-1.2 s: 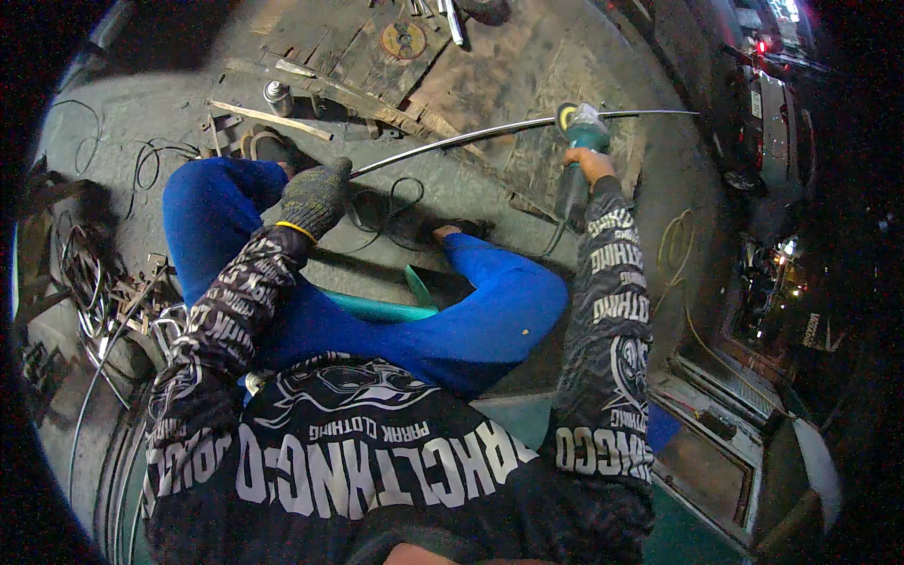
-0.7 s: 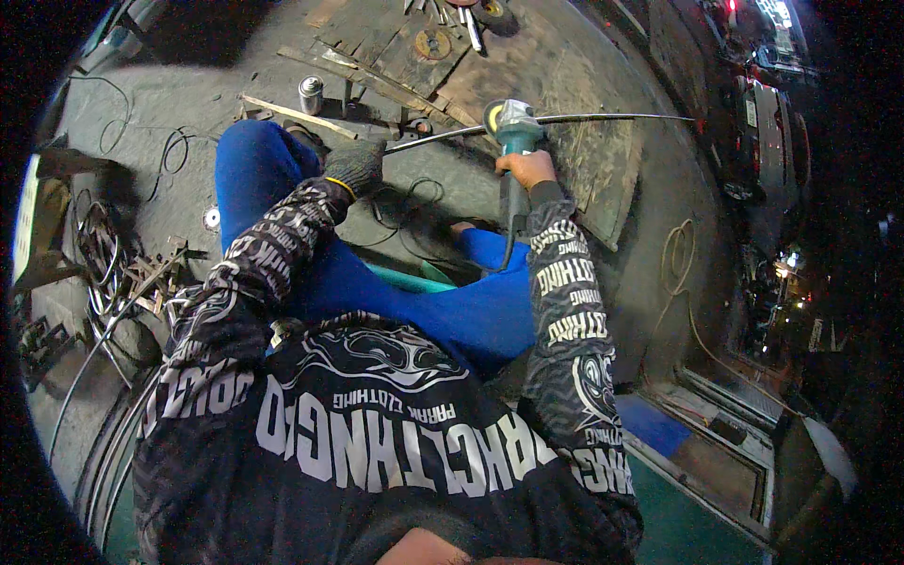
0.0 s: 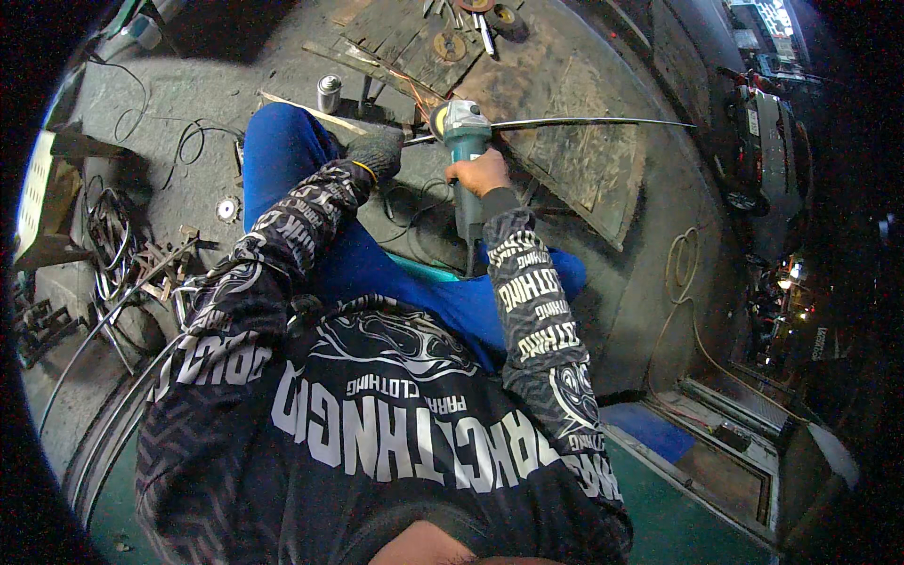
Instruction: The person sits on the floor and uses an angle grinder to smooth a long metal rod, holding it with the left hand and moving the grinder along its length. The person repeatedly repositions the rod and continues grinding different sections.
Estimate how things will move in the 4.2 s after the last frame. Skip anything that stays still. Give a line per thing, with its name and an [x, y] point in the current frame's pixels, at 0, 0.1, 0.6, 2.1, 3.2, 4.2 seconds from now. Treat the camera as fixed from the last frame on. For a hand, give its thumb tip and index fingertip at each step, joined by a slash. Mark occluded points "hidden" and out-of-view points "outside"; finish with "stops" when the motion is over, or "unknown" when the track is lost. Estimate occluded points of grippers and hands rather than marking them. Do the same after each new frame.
teal angle grinder: [468, 147] [462, 147] [459, 152] [585, 138] [576, 139] [474, 152]
right hand: [446, 173]/[478, 165] [442, 174]/[475, 165] [443, 181]/[473, 169] [570, 144]/[575, 142] [557, 142]/[570, 145] [456, 176]/[485, 168]

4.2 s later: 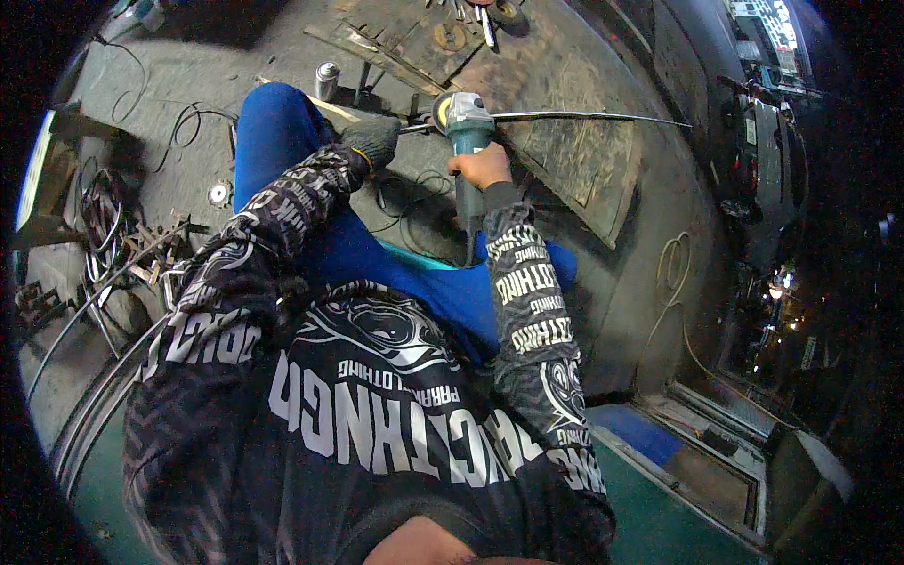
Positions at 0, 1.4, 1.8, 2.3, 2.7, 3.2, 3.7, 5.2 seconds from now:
teal angle grinder: [470, 141] [566, 137] [600, 131] [586, 136] [535, 134] [480, 135] [462, 140] [583, 131]
right hand: [452, 165]/[481, 158] [548, 141]/[560, 144] [584, 131]/[589, 135] [570, 142]/[576, 146] [514, 143]/[537, 148] [464, 154]/[490, 151] [445, 162]/[469, 157] [568, 138]/[574, 141]

